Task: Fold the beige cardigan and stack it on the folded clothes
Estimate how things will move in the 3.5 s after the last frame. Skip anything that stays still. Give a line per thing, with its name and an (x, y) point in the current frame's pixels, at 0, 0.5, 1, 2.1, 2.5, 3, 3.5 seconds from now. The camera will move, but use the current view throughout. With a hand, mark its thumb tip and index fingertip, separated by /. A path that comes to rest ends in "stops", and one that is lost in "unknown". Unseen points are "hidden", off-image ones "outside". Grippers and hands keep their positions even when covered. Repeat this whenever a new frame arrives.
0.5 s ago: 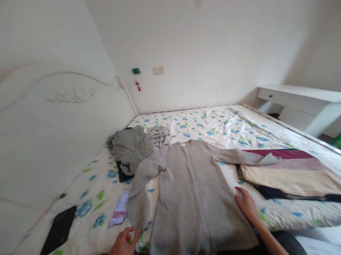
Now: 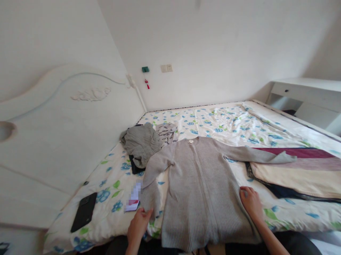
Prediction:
left hand: (150, 209)/(148, 214) (90, 176)/(91, 175) (108, 198)/(109, 197) (162, 225)/(159, 233) (169, 193)/(166, 193) (159, 168)/(159, 165) (166, 151)/(166, 153)
right hand: (243, 191)/(240, 190) (243, 190)/(241, 190) (243, 190)/(241, 190) (253, 215)/(260, 221) (240, 195)/(241, 196) (242, 179)/(242, 182) (242, 178)/(242, 181)

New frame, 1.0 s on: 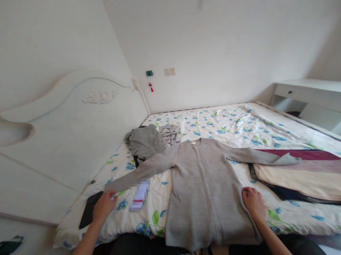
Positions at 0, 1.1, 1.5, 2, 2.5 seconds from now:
left hand: (115, 195)/(116, 194) (166, 223)/(163, 231) (173, 192)/(169, 192) (163, 168)/(163, 165) (170, 151)/(169, 153)
right hand: (246, 192)/(244, 191) (256, 216)/(263, 223) (243, 196)/(244, 197) (246, 180)/(245, 184) (245, 179)/(245, 183)

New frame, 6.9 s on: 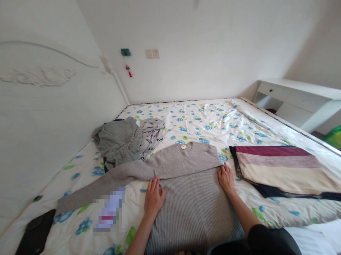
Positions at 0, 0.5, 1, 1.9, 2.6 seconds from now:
left hand: (161, 188)/(161, 179) (157, 192)/(161, 186) (174, 176)/(175, 168) (172, 179)/(171, 169) unknown
right hand: (220, 171)/(218, 166) (221, 170)/(219, 166) (221, 167)/(223, 165) (210, 161)/(210, 154) (209, 192)/(210, 180)

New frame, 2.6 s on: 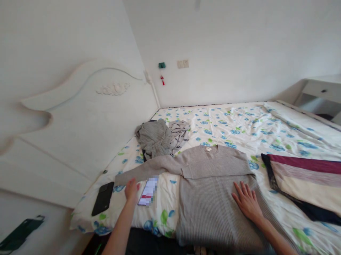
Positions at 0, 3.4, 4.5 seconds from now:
right hand: (235, 194)/(236, 183) (246, 169)/(250, 168) (240, 160)/(241, 159)

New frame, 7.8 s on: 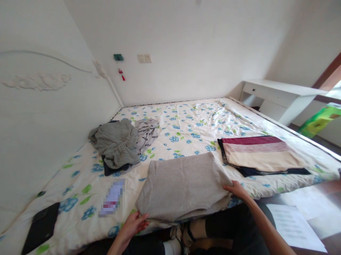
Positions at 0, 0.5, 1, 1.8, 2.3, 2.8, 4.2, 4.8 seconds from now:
beige ribbed cardigan: (184, 187) (184, 187) (184, 187) (182, 180) stops
left hand: (151, 211)/(146, 212) (149, 171)/(147, 170) unknown
right hand: (223, 185)/(225, 185) (211, 162)/(213, 158) (207, 152)/(208, 152) (196, 151)/(197, 146) (189, 159)/(191, 153) (198, 157)/(201, 151) (195, 183)/(195, 173) (211, 175)/(213, 166)

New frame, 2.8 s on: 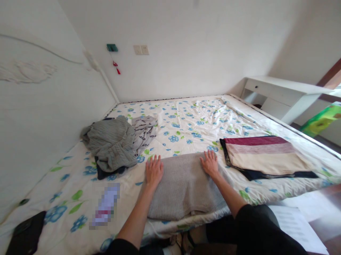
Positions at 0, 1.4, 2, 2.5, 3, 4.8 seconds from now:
left hand: (162, 164)/(161, 157) (168, 196)/(169, 184) (154, 190)/(155, 181) (170, 172)/(167, 163) (164, 164)/(162, 157) (152, 162)/(148, 163)
right hand: (200, 159)/(203, 153) (197, 188)/(197, 176) (213, 178)/(216, 169) (186, 169)/(188, 160) (199, 157)/(203, 150) (211, 153)/(211, 153)

